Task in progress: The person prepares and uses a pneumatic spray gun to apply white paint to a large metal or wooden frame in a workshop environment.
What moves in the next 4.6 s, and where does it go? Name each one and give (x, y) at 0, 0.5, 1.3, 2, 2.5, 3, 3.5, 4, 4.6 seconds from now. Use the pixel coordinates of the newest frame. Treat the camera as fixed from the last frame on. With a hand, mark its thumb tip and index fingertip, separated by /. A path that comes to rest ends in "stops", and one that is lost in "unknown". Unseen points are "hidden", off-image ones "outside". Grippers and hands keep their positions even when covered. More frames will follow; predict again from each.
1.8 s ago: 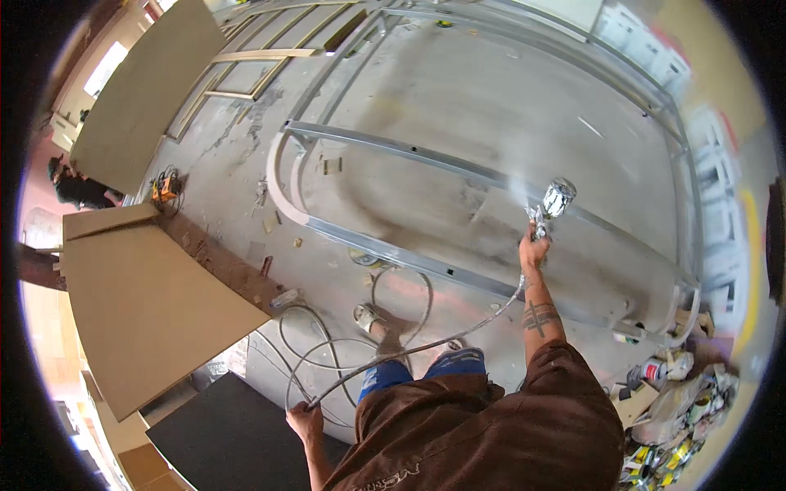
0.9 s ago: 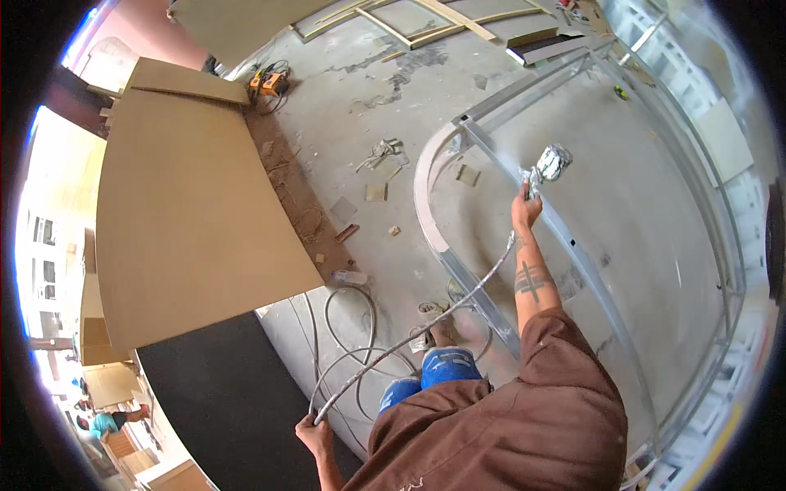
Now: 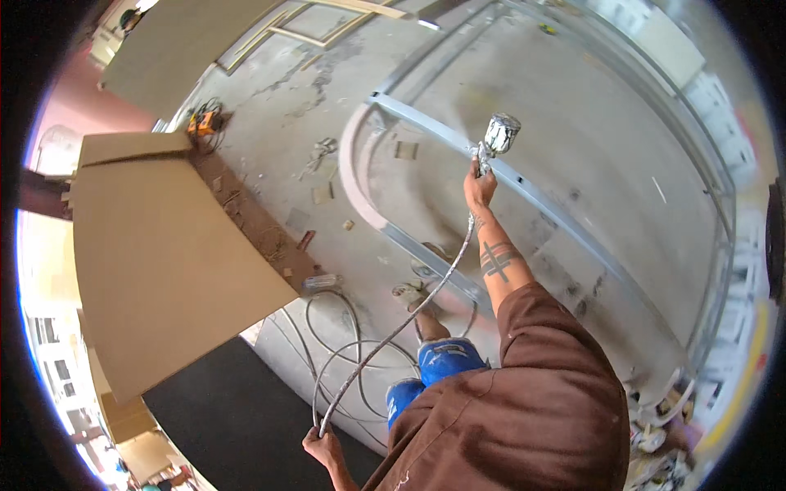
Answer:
metal spray gun with paint cup: (495, 141) (612, 266) (674, 367) (689, 392) (699, 407) (698, 400) (695, 386) (689, 414) (676, 382)
long grey air hose: (386, 342) (446, 390) (546, 411) (624, 436) (634, 442) (634, 435) (632, 448) (627, 428) (613, 436)
left hand: (318, 419)/(324, 435) (373, 439)/(371, 448) (499, 437)/(488, 445) (617, 459)/(609, 460) (635, 455)/(628, 457) (638, 446)/(633, 441) (647, 443)/(638, 435) (632, 443)/(623, 434) (614, 441)/(607, 441)
right hand: (475, 156)/(478, 166) (596, 272)/(590, 277) (666, 367)/(660, 368) (682, 392)/(679, 393) (697, 403)/(696, 406) (693, 398)/(690, 400) (686, 393)/(684, 392) (688, 406)/(683, 408) (667, 386)/(666, 386)

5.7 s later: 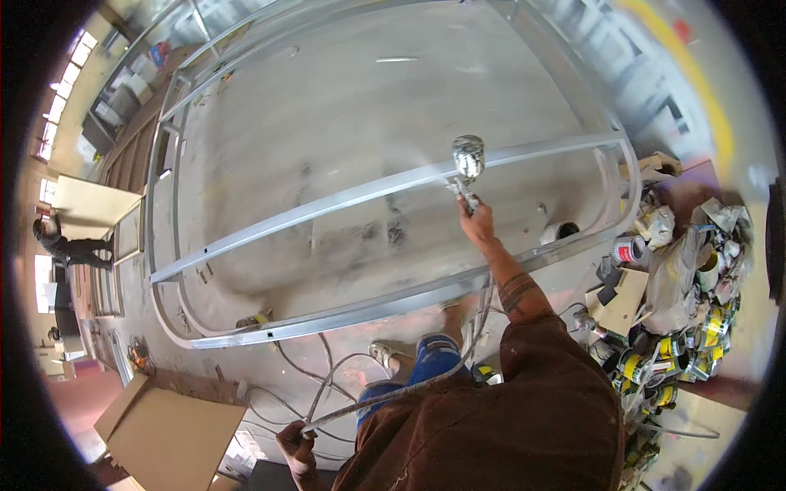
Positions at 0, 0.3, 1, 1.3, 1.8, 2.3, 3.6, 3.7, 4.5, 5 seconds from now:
metal spray gun with paint cup: (467, 168) (559, 150) (542, 163) (426, 173) (245, 213) (170, 251) (211, 264) (216, 264) (416, 223) (531, 200)
long grey air hose: (411, 388) (456, 360) (402, 386) (336, 422) (278, 433) (229, 410) (252, 430) (255, 431) (308, 413) (350, 391)
left hand: (310, 428)/(312, 429) (353, 404)/(353, 406) (310, 432)/(313, 436) (272, 466)/(278, 468) (256, 490)/outside (227, 480)/(237, 485) (237, 490)/outside outside (244, 465)/(248, 467) (272, 448)/(270, 446)
right hand: (459, 196)/(465, 197) (545, 170)/(548, 179) (524, 181)/(531, 187) (413, 199)/(422, 205) (246, 235)/(257, 233) (171, 267)/(182, 266) (212, 284)/(221, 282) (217, 285)/(227, 282) (395, 243)/(403, 244) (505, 212)/(510, 213)

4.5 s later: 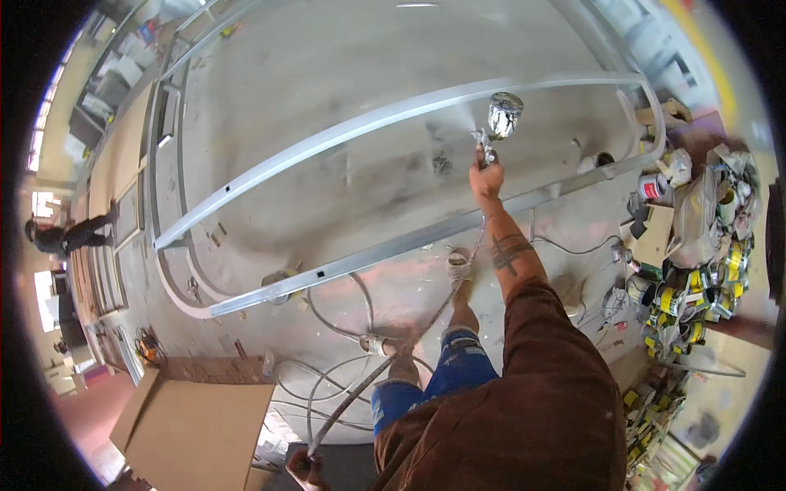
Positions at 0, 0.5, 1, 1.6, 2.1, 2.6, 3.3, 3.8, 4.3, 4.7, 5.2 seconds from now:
metal spray gun with paint cup: (497, 125) (594, 113) (461, 115) (368, 103) (575, 92) (663, 118) (629, 98) (654, 82) (670, 99) (673, 93) (688, 146)
long grey air hose: (387, 363) (449, 319) (420, 366) (371, 358) (459, 297) (569, 238) (582, 244) (612, 211) (623, 176) (605, 158) (547, 175)
left hand: (310, 455)/(313, 456) (360, 419)/(354, 417) (318, 422)/(320, 422) (268, 407)/(263, 398) (333, 340)/(328, 336) (493, 268)/(483, 280) (510, 222)/(499, 233) (580, 205)/(566, 220) (622, 164)/(623, 182) (612, 161)/(612, 183) (488, 174)/(476, 180)
right hand: (477, 145)/(481, 149) (574, 121)/(574, 125) (458, 147)/(464, 155) (367, 135)/(376, 137) (561, 106)/(563, 113) (649, 115)/(646, 121) (623, 114)/(619, 116) (649, 89)/(649, 94) (661, 94)/(658, 99) (665, 83)/(659, 90) (681, 129)/(675, 137)

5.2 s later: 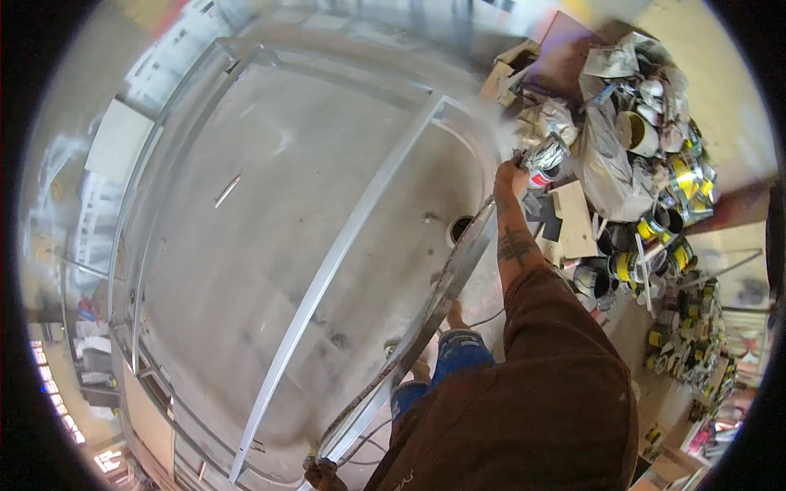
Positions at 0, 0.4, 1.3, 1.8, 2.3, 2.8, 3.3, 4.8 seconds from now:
metal spray gun with paint cup: (540, 156) (547, 247) (506, 219) (460, 126) (485, 148) (479, 156) (482, 248) (528, 122)
long grey air hose: (381, 377) (346, 396) (342, 343) (386, 348) (374, 328) (351, 338) (319, 341) (355, 315)
left hand: (321, 461)/(321, 459) (293, 460)/(293, 459) (301, 439)/(302, 441) (343, 429)/(343, 431) (333, 435)/(333, 437) (318, 439)/(319, 440) (288, 441)/(290, 443) (315, 420)/(323, 426)
right hand: (516, 148)/(516, 159) (527, 232)/(516, 241) (475, 216)/(484, 223) (447, 149)/(453, 146) (454, 158)/(465, 157) (449, 161)/(458, 166) (448, 238)/(458, 244) (503, 110)/(501, 122)

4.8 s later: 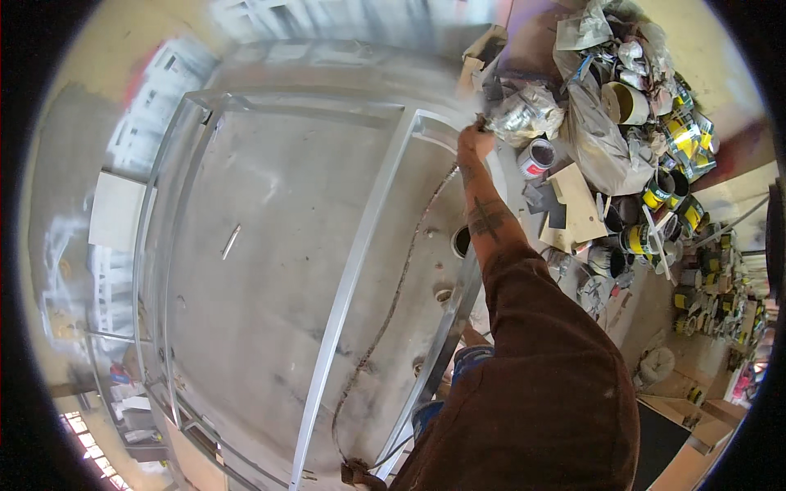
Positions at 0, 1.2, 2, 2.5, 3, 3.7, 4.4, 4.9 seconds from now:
metal spray gun with paint cup: (504, 122) (545, 208) (540, 202) (547, 158) (524, 260) (440, 398) (377, 470) outside
long grey air hose: (371, 351) (478, 447) (518, 426) (501, 427) (482, 471) outside outside outside
left hand: (351, 455)/(360, 458) (412, 481)/(410, 479) (459, 470)/(456, 467) (454, 478)/(450, 476) outside outside outside outside
right hand: (474, 115)/(475, 128) (545, 240)/(549, 233) (548, 232)/(549, 226) (546, 193)/(549, 187) (527, 288)/(531, 280) (459, 411)/(457, 404) (398, 478)/(399, 468) outside

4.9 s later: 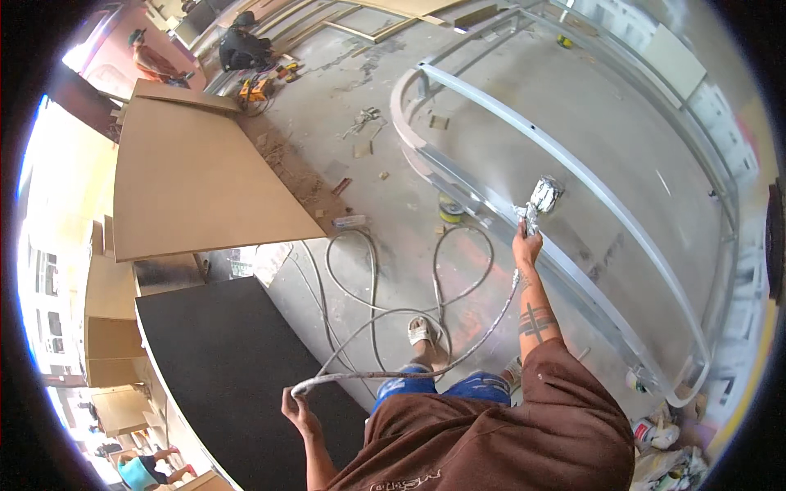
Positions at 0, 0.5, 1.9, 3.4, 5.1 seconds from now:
metal spray gun with paint cup: (539, 201) (456, 139) (426, 45) (448, 124) (445, 73)
long grey air hose: (399, 374) (356, 340) (365, 193) (509, 240) (506, 203)
left hand: (295, 391)/(301, 393) (265, 394)/(277, 394) (285, 225)/(287, 237) (449, 289)/(441, 287) (479, 240)/(468, 259)
right hand: (518, 218)/(522, 223) (434, 149)/(440, 158) (422, 58)/(436, 65) (477, 136)/(476, 132) (449, 86)/(453, 89)

